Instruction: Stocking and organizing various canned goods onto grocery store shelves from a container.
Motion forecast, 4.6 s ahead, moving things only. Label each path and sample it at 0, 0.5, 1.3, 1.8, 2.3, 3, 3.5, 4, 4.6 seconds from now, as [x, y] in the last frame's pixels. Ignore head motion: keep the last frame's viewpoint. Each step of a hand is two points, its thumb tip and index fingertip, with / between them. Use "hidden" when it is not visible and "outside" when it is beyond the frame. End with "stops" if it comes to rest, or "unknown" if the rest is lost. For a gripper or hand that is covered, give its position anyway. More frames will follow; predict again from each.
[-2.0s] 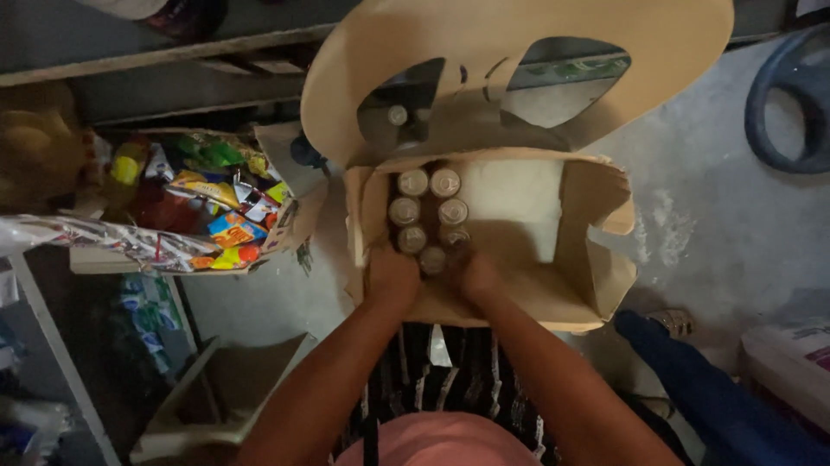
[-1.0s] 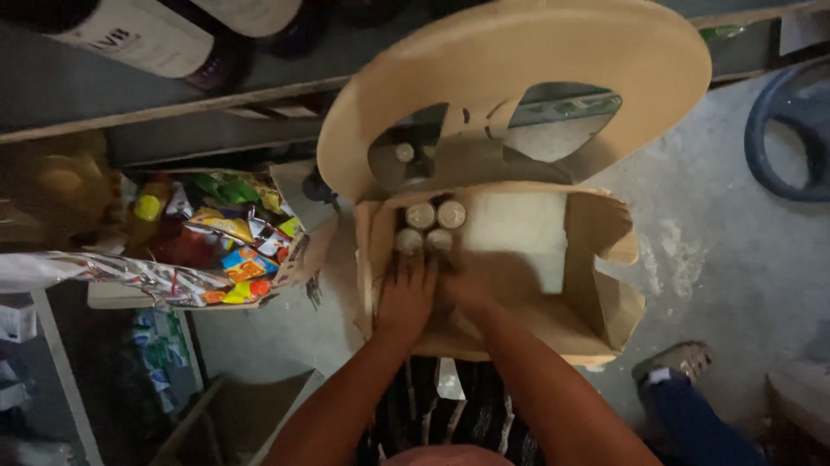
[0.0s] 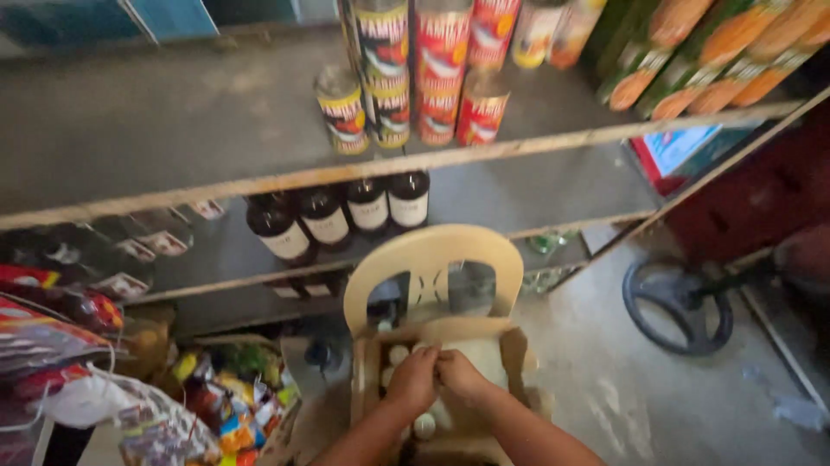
yellow-label pull-tab can: hidden hidden hidden hidden outside hidden [468, 284] [450, 362] [456, 351]
yellow-label pull-tab can: hidden outside outside outside outside outside [531, 274] [481, 374] [477, 356]
left hand: [430, 369]/[437, 343] [451, 276]/[471, 234] unknown
right hand: [431, 364]/[421, 365] [457, 259]/[445, 268] unknown

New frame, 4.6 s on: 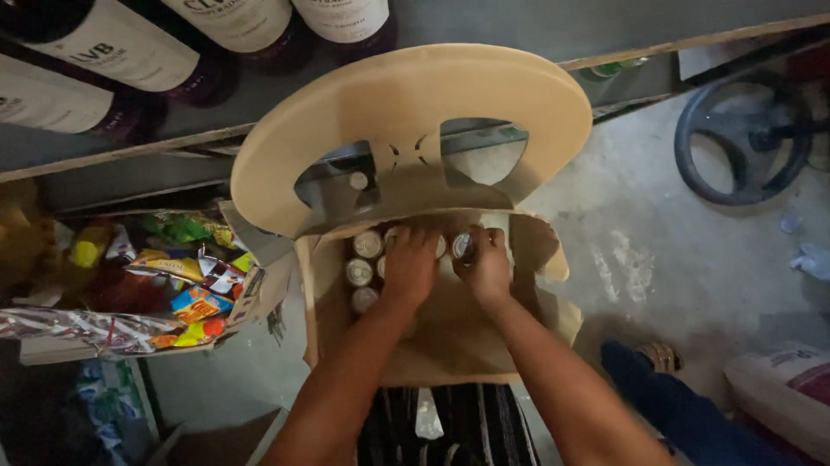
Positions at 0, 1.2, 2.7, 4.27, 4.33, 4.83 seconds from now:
yellow-label pull-tab can: [464, 247] [442, 242] hidden hidden hidden hidden
left hand: [428, 257]/[435, 228] [434, 228]/[444, 207] unknown
right hand: [458, 260]/[469, 226] [434, 249]/[450, 220] unknown

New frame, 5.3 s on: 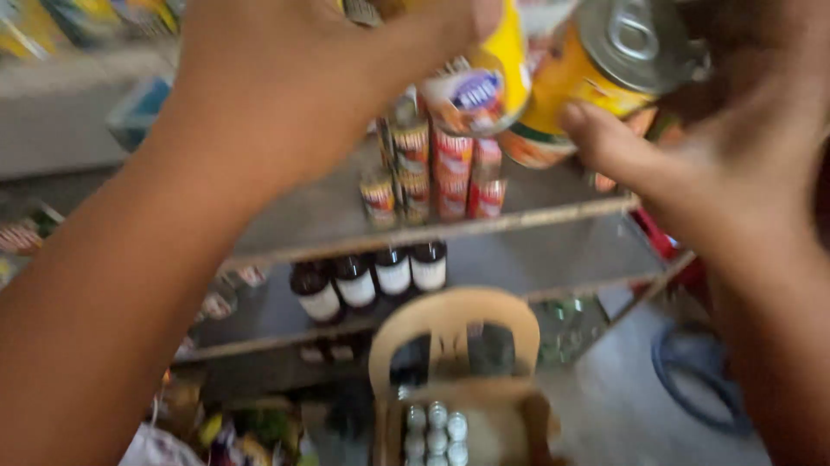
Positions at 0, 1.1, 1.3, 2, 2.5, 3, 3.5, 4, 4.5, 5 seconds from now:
yellow-label pull-tab can: [475, 67] [490, 410] [482, 397] [498, 442] [485, 441] [472, 439] stops
yellow-label pull-tab can: [597, 75] outside [485, 462] hidden hidden outside outside outside hidden hidden
left hand: [487, 70]/[454, 44] [486, 443]/[483, 409] [482, 427]/[475, 396] outside/[504, 454] outside [479, 465]/[488, 430] outside/[471, 440] outside/[446, 442] [454, 429]/[466, 385] [432, 120]/[461, 37]
right hand: [576, 111]/outside outside/[502, 456] [474, 461]/[490, 446] [515, 448]/[507, 457] [503, 463]/[497, 458] outside outside/[465, 453] outside/[455, 462] [459, 420]/[447, 410] [501, 164]/[470, 119]

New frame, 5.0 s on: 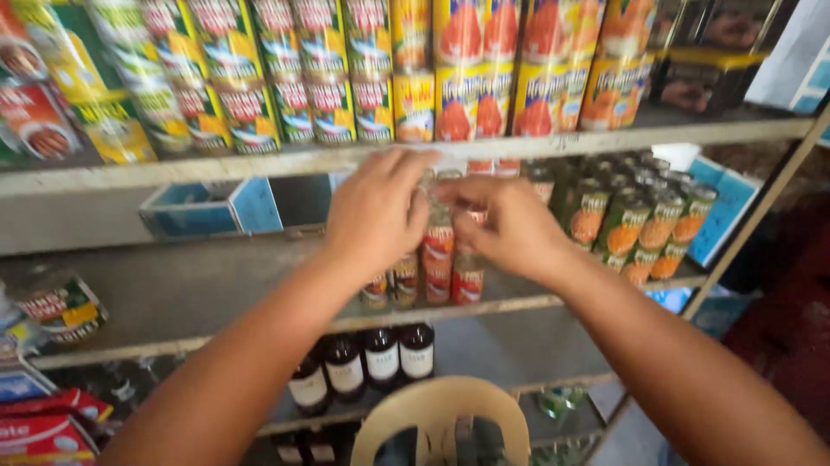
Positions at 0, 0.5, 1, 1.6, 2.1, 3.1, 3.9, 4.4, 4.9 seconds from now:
yellow-label pull-tab can: [414, 107] [413, 97] [406, 87] [503, 264] outside outside hidden hidden hidden
left hand: [421, 194]/[434, 156] [410, 114]/[399, 67] [412, 114]/[396, 95] [497, 303]/[479, 271] outside/[488, 461] outside [471, 389]/[482, 352] [441, 75]/[459, 20] outside
right hand: [459, 218]/[441, 195] [422, 112]/[422, 67] [431, 127]/[421, 69] [501, 313]/[506, 237] outside/[508, 464] outside [482, 386]/[470, 376] [452, 124]/[454, 66] [434, 125]/[442, 70]

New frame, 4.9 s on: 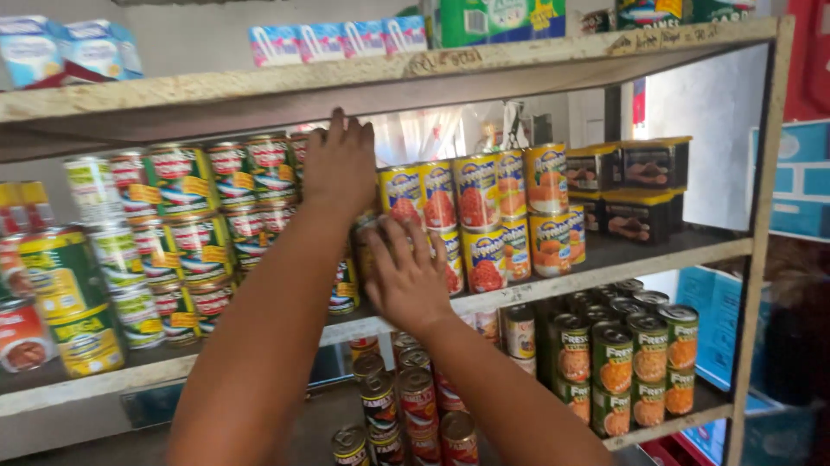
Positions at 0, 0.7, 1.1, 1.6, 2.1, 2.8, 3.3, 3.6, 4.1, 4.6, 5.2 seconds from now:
yellow-label pull-tab can: [347, 153] [358, 148] [352, 163] [385, 250] [387, 247] [398, 245] [405, 252] [469, 382] outside outside outside
yellow-label pull-tab can: [357, 213] [357, 213] [357, 213] hidden hidden [356, 223] [323, 279] [352, 453] outside outside outside
left hand: [366, 157]/[364, 126] [353, 143]/[353, 129] [362, 178]/[354, 173] [375, 236]/[366, 228] [354, 213]/[354, 185] [358, 225]/[344, 212] [318, 277]/[296, 248] [330, 440]/[315, 431] outside outside outside
right hand: [373, 276]/[371, 231] [375, 276]/[373, 228] [367, 272]/[390, 216] [367, 272]/[402, 230] [365, 269]/[407, 229] [371, 263]/[414, 229] [383, 270]/[429, 235] [450, 420]/[476, 367] outside outside outside

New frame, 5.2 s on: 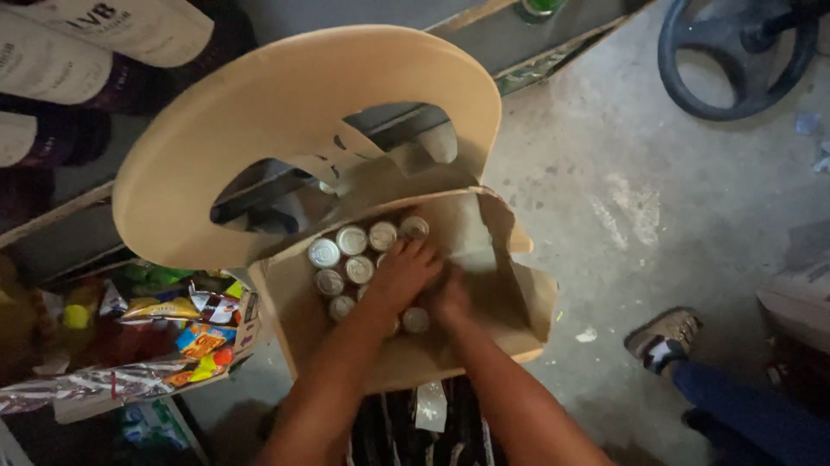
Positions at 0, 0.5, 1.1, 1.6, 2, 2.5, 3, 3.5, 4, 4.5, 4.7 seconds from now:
yellow-label pull-tab can: [446, 293] [433, 292] hidden hidden hidden hidden hidden [427, 290] stops
yellow-label pull-tab can: hidden hidden hidden hidden hidden hidden hidden [344, 414] [464, 305] [443, 308] [451, 312]
left hand: [424, 275]/[437, 261] [409, 289]/[425, 263] unknown
right hand: [416, 293]/[449, 262] [420, 306]/[429, 276] unknown

